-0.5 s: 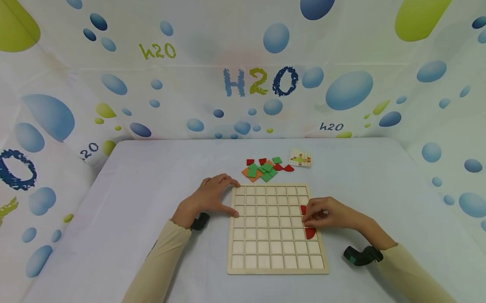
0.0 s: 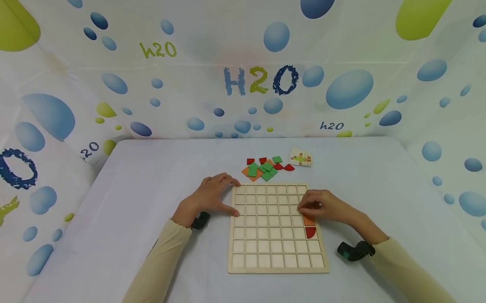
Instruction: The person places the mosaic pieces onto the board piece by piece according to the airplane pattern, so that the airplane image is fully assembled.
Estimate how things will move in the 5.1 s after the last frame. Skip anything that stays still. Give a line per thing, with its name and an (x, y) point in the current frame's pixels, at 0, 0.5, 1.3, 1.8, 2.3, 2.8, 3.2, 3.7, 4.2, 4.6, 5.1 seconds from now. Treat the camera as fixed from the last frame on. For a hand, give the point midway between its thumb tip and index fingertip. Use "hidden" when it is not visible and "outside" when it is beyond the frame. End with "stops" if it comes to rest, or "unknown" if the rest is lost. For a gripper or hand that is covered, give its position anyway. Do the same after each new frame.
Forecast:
orange square mosaic piece: (270, 162) (270, 162) (270, 162) (270, 162) (270, 162) (270, 163) (272, 163) (273, 166) (274, 170) (279, 175) (285, 185)
right hand: (294, 212) (285, 203) (273, 192) (271, 182) (269, 170) (265, 164) (266, 164) (266, 168) (269, 173) (273, 177) (278, 186)

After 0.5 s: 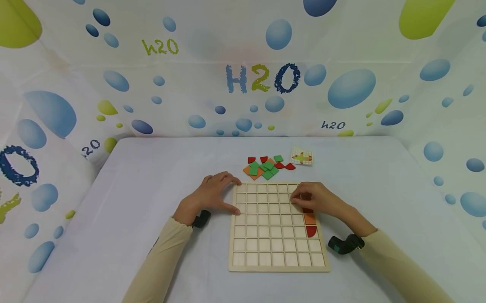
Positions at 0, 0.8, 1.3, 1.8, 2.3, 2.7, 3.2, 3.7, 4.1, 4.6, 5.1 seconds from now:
orange square mosaic piece: (270, 162) (270, 162) (270, 162) (270, 162) (271, 162) (273, 162) (274, 164) (276, 169) (281, 174) (286, 184) (290, 190)
right hand: (287, 201) (274, 191) (272, 181) (270, 168) (266, 162) (267, 163) (267, 166) (270, 172) (274, 176) (279, 185) (284, 191)

